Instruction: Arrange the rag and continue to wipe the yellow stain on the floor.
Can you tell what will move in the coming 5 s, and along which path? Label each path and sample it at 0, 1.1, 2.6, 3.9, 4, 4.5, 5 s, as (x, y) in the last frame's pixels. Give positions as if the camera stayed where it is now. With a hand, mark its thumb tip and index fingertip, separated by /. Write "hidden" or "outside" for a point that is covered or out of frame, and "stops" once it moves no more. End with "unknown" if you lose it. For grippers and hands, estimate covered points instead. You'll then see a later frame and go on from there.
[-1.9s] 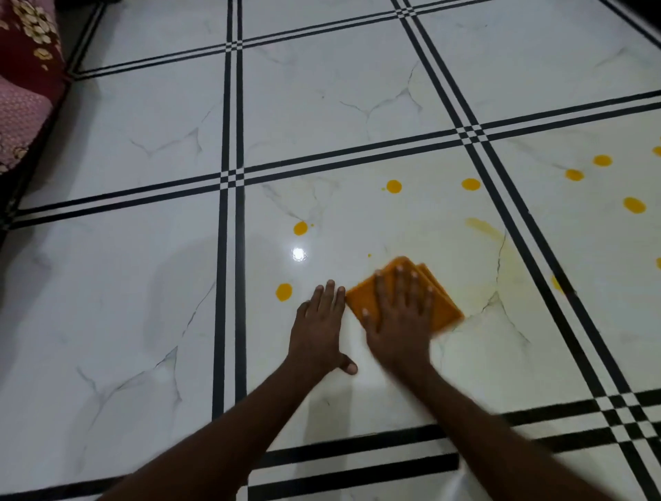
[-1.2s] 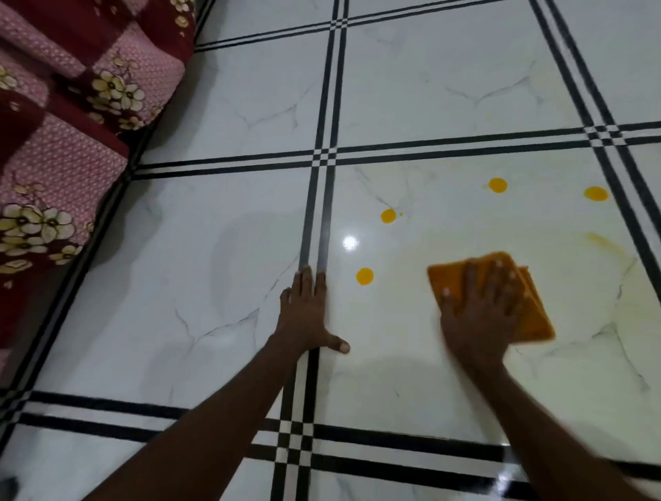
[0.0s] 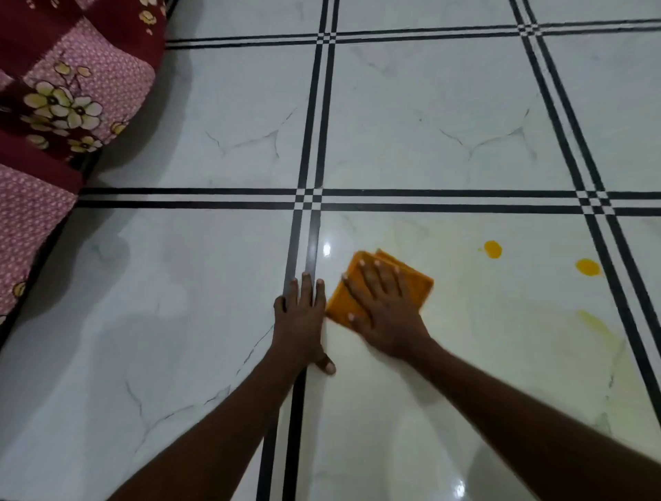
orange rag: (379, 292) (394, 233) (599, 270) outside outside outside outside
left hand: (334, 368)/(318, 277) (334, 365)/(318, 276) (502, 352)/(492, 262) (546, 399)/(572, 311) (555, 398)/(573, 308) (606, 431)/(660, 349) (606, 429)/outside
right hand: (352, 310)/(352, 272) (370, 247)/(370, 216) (566, 265)/(585, 236) (660, 358)/outside outside outside outside

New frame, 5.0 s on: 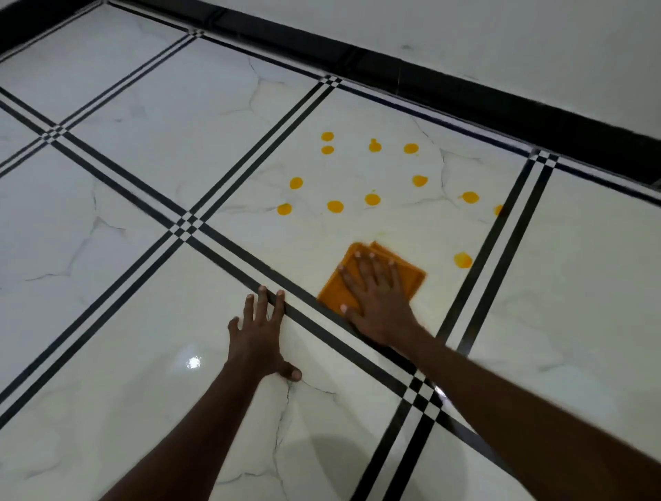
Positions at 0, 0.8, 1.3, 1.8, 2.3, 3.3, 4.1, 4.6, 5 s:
orange rag: (371, 286) (452, 286) (457, 255) (486, 242) (488, 189) (438, 150) (348, 165) (339, 172) (315, 181)
left hand: (301, 373)/(278, 289) (351, 329)/(337, 264) (352, 328)/(339, 261) (352, 331)/(342, 257) (334, 305)/(318, 235) (288, 241)/(265, 179) (286, 238)/(265, 176) (284, 234)/(263, 175) (283, 238)/(260, 183)
right hand: (345, 302)/(348, 264) (471, 289)/(475, 279) (430, 259)/(443, 231) (453, 248)/(475, 221) (449, 190)/(477, 169) (404, 147)/(432, 137) (325, 176)/(334, 154) (314, 183)/(327, 165) (290, 197)/(301, 171)

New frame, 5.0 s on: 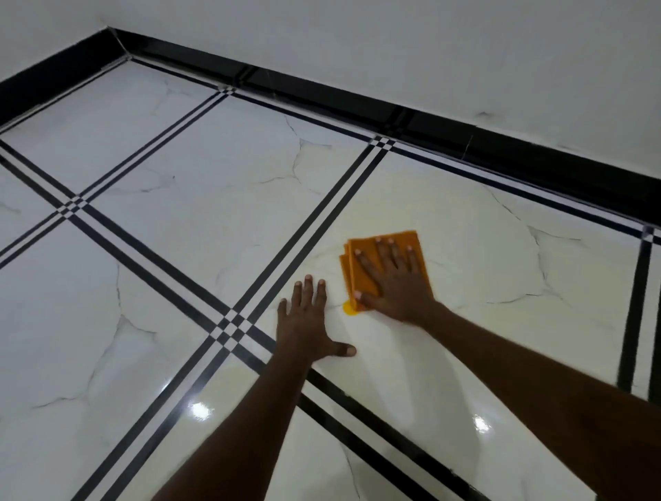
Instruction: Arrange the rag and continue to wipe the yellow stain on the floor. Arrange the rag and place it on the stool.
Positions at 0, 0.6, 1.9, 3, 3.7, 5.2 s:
orange rag: (386, 272) (392, 321) (558, 370) (475, 282) hidden hidden
left hand: (355, 350)/(320, 276) (327, 400)/(288, 314) (439, 437)/(396, 337) (373, 386)/(341, 345) unknown
right hand: (359, 296)/(364, 256) (369, 352)/(365, 305) (506, 376)/(534, 329) (469, 269)/(457, 275) unknown

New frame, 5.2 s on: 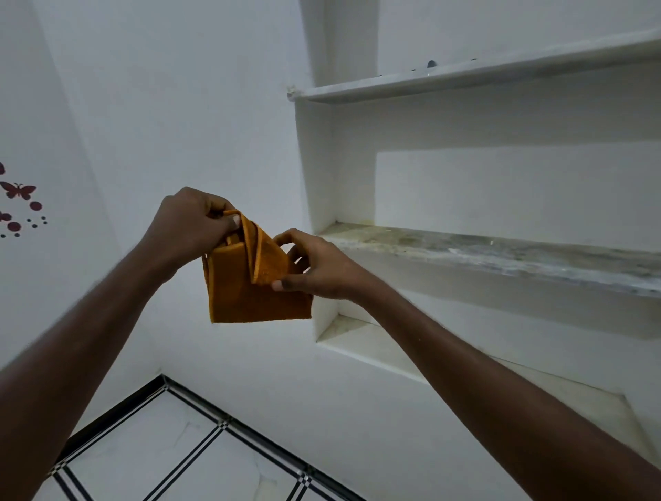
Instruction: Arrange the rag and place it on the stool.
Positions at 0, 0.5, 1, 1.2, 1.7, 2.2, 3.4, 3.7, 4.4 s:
orange rag: (255, 276) (252, 296) (233, 334) (240, 348) (227, 338) (238, 270) (220, 242) (231, 325) (254, 341)
left hand: (237, 215)/(244, 225) (186, 217)/(235, 250) (222, 297)/(230, 298) (221, 298)/(237, 301) (200, 286)/(210, 293) (145, 238)/(129, 236) (79, 182)/(84, 197) (141, 279)/(136, 288) (254, 299)/(263, 291)
right hand: (271, 282)/(273, 247) (267, 209)/(261, 208) (248, 287)/(265, 289) (228, 302)/(257, 291) (264, 264)/(264, 275) (323, 196)/(325, 194) (330, 166)/(335, 172) (298, 263)/(305, 262) (320, 289)/(297, 297)

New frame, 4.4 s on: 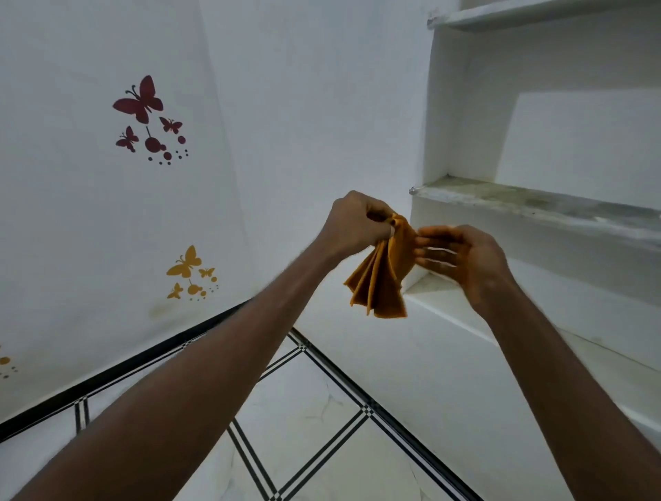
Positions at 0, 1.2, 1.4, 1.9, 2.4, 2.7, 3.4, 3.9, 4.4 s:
orange rag: (382, 269) outside outside hidden hidden hidden hidden hidden hidden
left hand: (387, 230)/(395, 224) (542, 446)/(553, 467) outside unknown
right hand: (450, 232)/(423, 237) outside unknown

